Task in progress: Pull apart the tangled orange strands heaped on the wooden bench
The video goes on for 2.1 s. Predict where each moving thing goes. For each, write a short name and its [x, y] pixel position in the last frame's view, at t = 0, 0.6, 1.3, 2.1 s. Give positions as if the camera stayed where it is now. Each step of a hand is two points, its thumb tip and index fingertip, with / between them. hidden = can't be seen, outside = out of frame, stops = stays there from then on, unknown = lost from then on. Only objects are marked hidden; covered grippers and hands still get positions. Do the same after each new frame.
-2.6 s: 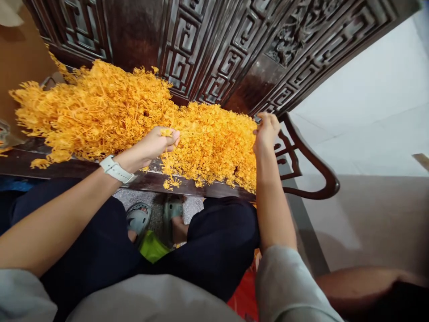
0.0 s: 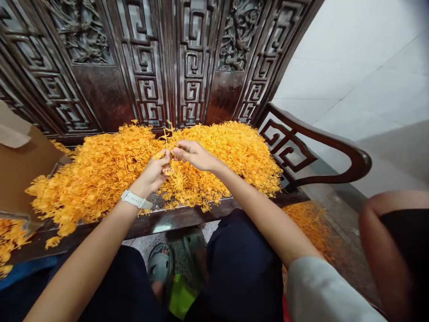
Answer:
small bunch of orange strands: [166, 150] [171, 168] [161, 158] [172, 175]
left hand: [174, 153]/[172, 156] [185, 168]/[180, 173] [175, 155]/[170, 158] [178, 164]/[175, 176]

